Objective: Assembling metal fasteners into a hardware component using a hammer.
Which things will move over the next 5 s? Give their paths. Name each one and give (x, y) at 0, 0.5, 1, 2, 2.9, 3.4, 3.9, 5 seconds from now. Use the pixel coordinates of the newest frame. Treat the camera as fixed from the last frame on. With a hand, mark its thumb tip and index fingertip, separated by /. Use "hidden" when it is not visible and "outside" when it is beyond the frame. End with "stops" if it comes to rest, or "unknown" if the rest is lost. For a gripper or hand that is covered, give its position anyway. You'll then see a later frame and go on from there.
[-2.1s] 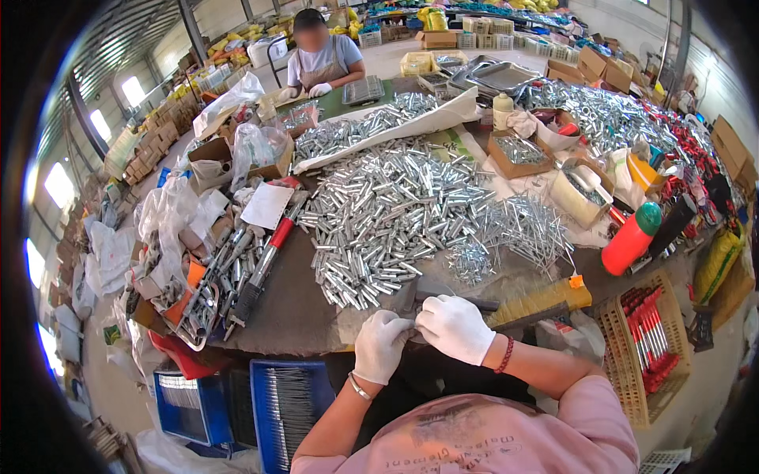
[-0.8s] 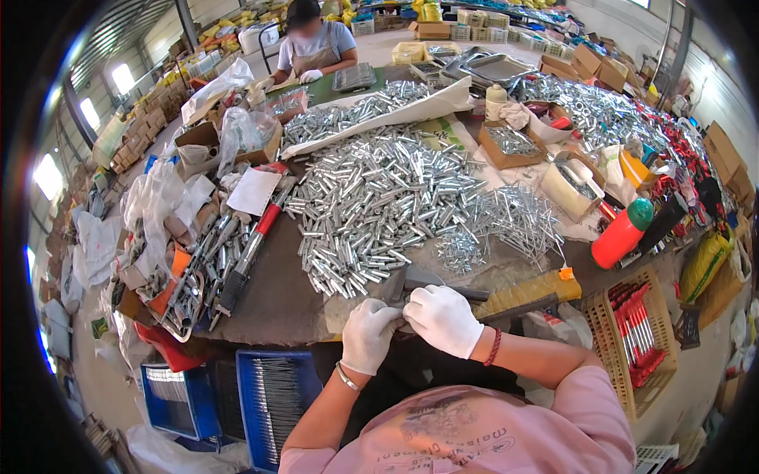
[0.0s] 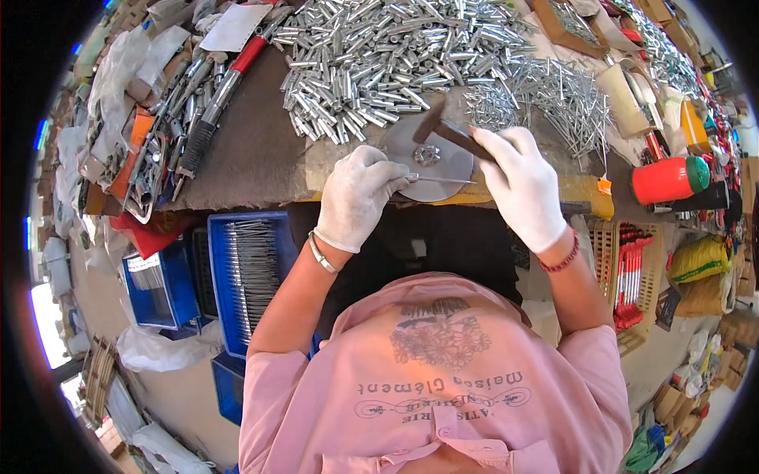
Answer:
hammer with dark wooden handle: (460, 139) (453, 157) (453, 150) stops
silver metal sleeve with thin rod: (417, 178) (417, 178) (419, 191) (262, 284) hidden hidden hidden hidden
silver metal sleeve: hidden hidden hidden hidden hidden hidden (435, 157) (406, 177)
left hand: (404, 184)/(400, 178) (403, 185)/(401, 177) (397, 190)/(397, 169) (264, 283)/(254, 283) (319, 143)/(293, 111) (310, 131)/(311, 121) (412, 169)/(436, 148) (407, 182)/(403, 175)
right hand: (488, 166)/(477, 133) (480, 186)/(461, 151) (443, 227)/(443, 216) (472, 172)/(458, 164) (454, 188)/(437, 181) (440, 194)/(426, 185) (584, 154)/(581, 152) (451, 177)/(451, 177)

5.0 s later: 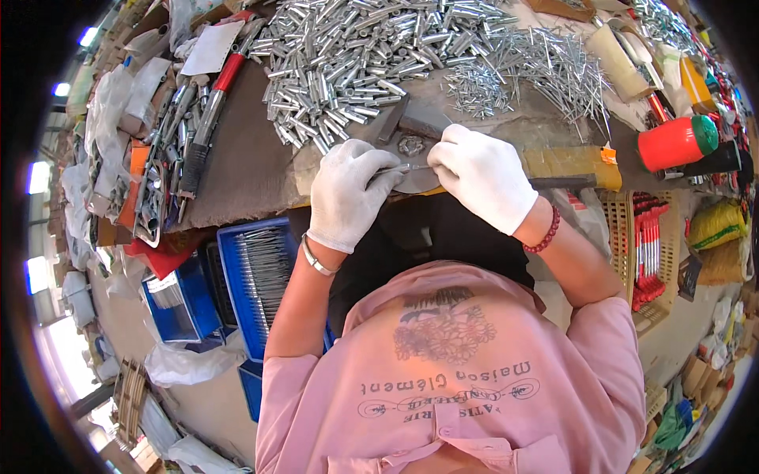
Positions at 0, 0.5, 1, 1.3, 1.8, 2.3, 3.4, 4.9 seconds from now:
hammer with dark wooden handle: (436, 133) (436, 133) (436, 133) (436, 133) (436, 133) (436, 133) (442, 162) (448, 130)
silver metal sleeve: (394, 171) (396, 171) (395, 174) (396, 173) (397, 172) (396, 174) (393, 172) (357, 186)
thin metal rod: (420, 167) (414, 168) (433, 165) (434, 165) (433, 165) hidden (426, 171) (391, 229)
left hand: (396, 176)/(391, 168) (394, 178)/(391, 170) (394, 179)/(391, 170) (394, 179)/(391, 170) (394, 179)/(391, 171) (395, 181)/(392, 171) (390, 177)/(389, 169) (368, 206)/(349, 174)
right hand: (441, 165)/(440, 165) (430, 164)/(431, 166) (522, 115)/(521, 110) (515, 105)/(510, 94) (496, 123)/(493, 114) (413, 170)/(412, 164) (477, 192)/(448, 158) (418, 235)/(403, 214)

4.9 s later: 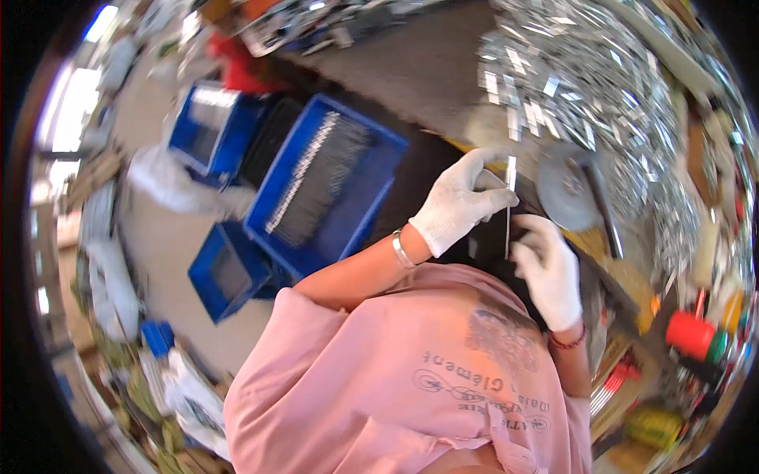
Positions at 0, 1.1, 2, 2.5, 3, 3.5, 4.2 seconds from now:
silver metal sleeve: (511, 173) (332, 119) hidden hidden hidden hidden hidden
thin metal rod: (508, 228) (355, 131) hidden hidden hidden hidden hidden
thin metal rod: hidden hidden hidden (582, 217) (555, 198) (549, 197) (564, 211)
left hand: (512, 197)/(507, 158) (332, 118)/(326, 114) (530, 179)/(545, 168) (541, 190)/(545, 185) (533, 193)/(537, 185) stops
right hand: (517, 249)/(518, 223) (568, 225)/(565, 204) (656, 257)/(656, 255) (588, 230)/(588, 225) (567, 209)/(566, 209) (558, 202)/(555, 201) (617, 210)/(620, 208)

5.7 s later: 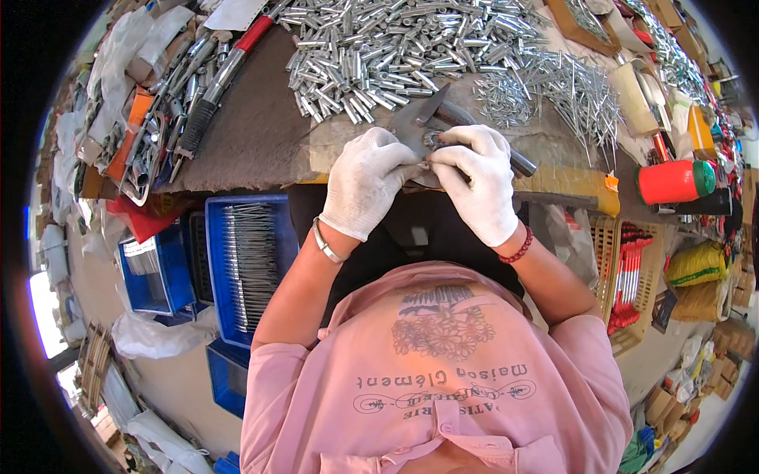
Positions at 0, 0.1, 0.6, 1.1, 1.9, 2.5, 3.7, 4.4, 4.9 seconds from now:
hammer with dark wooden handle: (470, 124) (470, 124) (466, 124) (464, 165) (464, 136) stops
thin metal rod: hidden hidden (451, 164) (439, 165) (444, 170) (422, 217) hidden hidden hidden
left hand: (412, 172)/(409, 164) (413, 173)/(408, 165) (416, 166)/(410, 161) (416, 169)/(411, 162) (415, 171)/(412, 160) (411, 200)/(389, 158) (221, 268)/(213, 272) (347, 124)/(342, 122) (324, 127)/(327, 99)
right hand: (440, 164)/(439, 160) (437, 165)/(436, 161) (478, 145)/(473, 119) (498, 196)/(471, 167) (465, 186)/(471, 174) (426, 235)/(422, 222) (476, 162)/(461, 138) (453, 178)/(437, 160) (582, 150)/(585, 152)

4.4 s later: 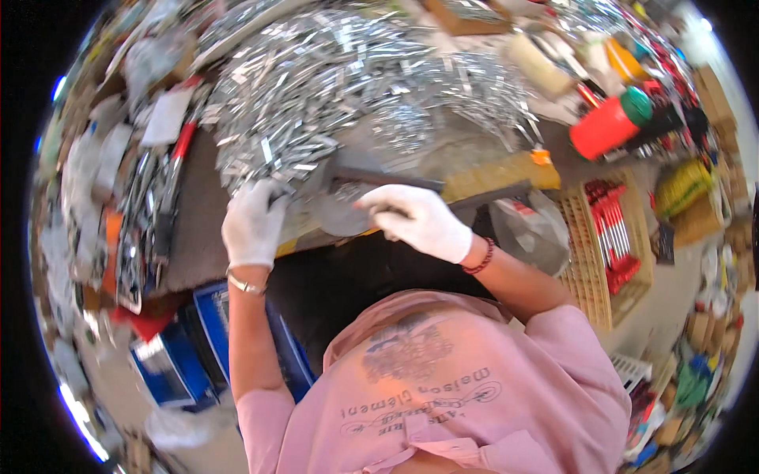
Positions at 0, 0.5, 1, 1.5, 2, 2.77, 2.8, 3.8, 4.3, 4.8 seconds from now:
silver metal sleeve: hidden (257, 199) (321, 215) (342, 208) (335, 213) (340, 217) (339, 219) (343, 217) stops
thin metal rod: hidden hidden hidden (412, 164) (366, 202) (358, 212) (356, 213) (373, 205) stops
left hand: (282, 197)/(278, 196) (258, 209)/(257, 182) (327, 221)/(326, 211) (339, 213)/(337, 205) (340, 216)/(332, 208) (339, 223)/(334, 216) stops
right hand: (379, 216)/(361, 205) (509, 138)/(513, 139) (502, 133)/(502, 131) (430, 156)/(425, 136) (395, 195)/(391, 196) (385, 209)/(379, 207) (384, 211)/(377, 208) (428, 148)/(426, 146) (418, 152)/(414, 151) (420, 148)/(417, 146)

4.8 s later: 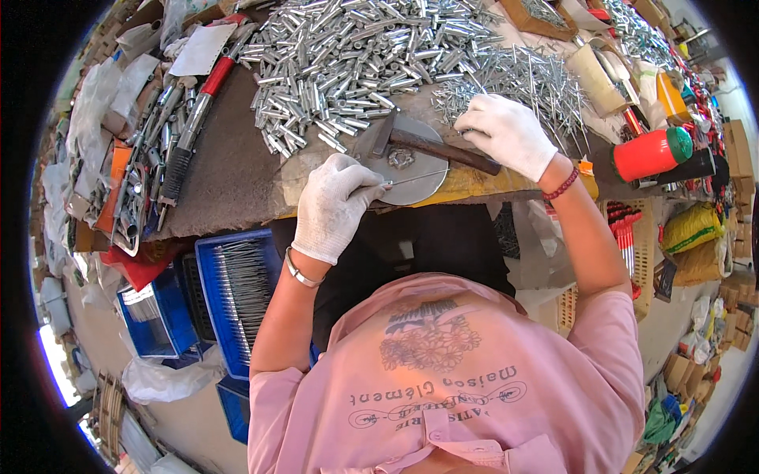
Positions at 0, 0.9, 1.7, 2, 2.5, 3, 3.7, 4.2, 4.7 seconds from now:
hammer with dark wooden handle: (434, 148) (434, 148) (434, 148) (434, 148) (434, 148) (437, 164) (425, 186) (431, 146) (431, 146)
thin metal rod: (419, 177) (419, 176) hidden hidden hidden (415, 178) (415, 180) (411, 183) (405, 224)
left hand: (379, 192)/(375, 187) (378, 193)/(374, 187) (381, 188)/(376, 183) (379, 190)/(374, 184) (379, 189)/(375, 181) (378, 190)/(374, 182) (376, 189)/(374, 180) (380, 192)/(375, 182) (381, 210)/(362, 178)
right hand: (470, 131)/(467, 128) (458, 127)/(449, 127) (398, 164)/(369, 120) (405, 173)/(380, 136) (408, 186)/(382, 149) (466, 195)/(444, 163) (459, 209)/(429, 188) (435, 196)/(438, 178) (415, 243)/(407, 241)

